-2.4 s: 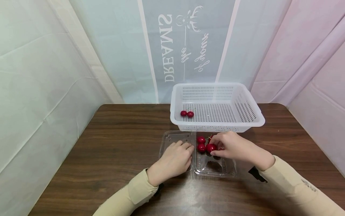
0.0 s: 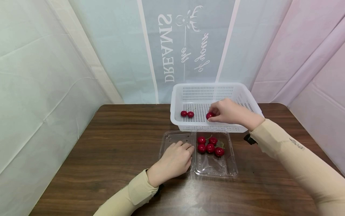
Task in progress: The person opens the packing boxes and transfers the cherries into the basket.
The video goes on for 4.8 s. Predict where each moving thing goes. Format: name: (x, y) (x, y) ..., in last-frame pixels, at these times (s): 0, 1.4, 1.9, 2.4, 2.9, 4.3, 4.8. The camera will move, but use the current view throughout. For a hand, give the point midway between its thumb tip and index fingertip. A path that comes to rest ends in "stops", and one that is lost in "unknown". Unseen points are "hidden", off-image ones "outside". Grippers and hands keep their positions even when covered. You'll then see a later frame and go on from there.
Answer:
red cherry: (210, 116) (198, 109) (197, 107) (197, 105) (197, 104) (197, 107) (197, 108)
right hand: (213, 119) (201, 111) (200, 110) (201, 107) (201, 106) (201, 108) (201, 109)

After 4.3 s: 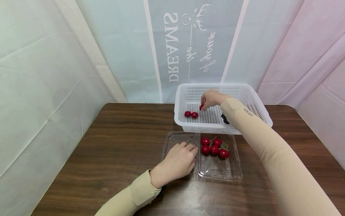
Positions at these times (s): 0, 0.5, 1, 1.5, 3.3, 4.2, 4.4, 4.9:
red cherry: (202, 107) (202, 108) (202, 111) (201, 113) (201, 115) stops

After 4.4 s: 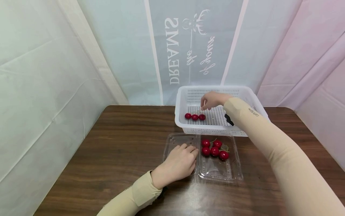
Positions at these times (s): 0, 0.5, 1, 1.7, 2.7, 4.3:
right hand: (205, 109) (208, 107) (208, 107) (213, 109) (222, 118) (225, 139)

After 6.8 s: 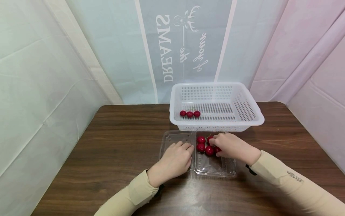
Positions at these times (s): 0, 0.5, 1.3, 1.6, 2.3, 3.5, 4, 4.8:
red cherry: (218, 150) (217, 150) (216, 148) (217, 148) (217, 148) (218, 143) (219, 142) (219, 138)
right hand: (220, 153) (219, 153) (221, 150) (222, 151) (221, 151) (220, 146) (221, 146) (223, 142)

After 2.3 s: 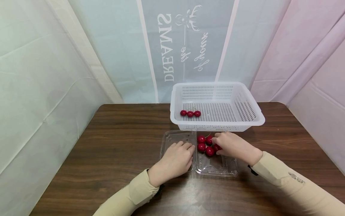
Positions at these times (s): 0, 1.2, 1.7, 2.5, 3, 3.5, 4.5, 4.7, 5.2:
red cherry: (217, 148) (218, 142) (220, 141) (220, 138) (220, 136) (221, 134) (218, 122) (216, 121) (213, 115)
right hand: (221, 151) (221, 146) (221, 146) (223, 142) (224, 140) (223, 137) (222, 125) (221, 123) (216, 119)

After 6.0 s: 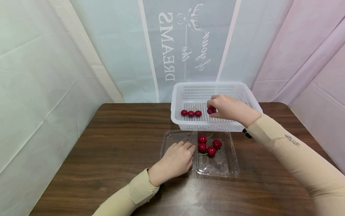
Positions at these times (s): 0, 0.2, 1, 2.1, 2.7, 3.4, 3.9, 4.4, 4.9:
red cherry: (211, 110) (211, 109) (209, 105) (207, 103) (206, 102) (205, 103) (205, 106) (205, 109) (206, 110)
right hand: (214, 114) (213, 113) (211, 108) (210, 106) (209, 105) (209, 106) (208, 109) (209, 111) (210, 112)

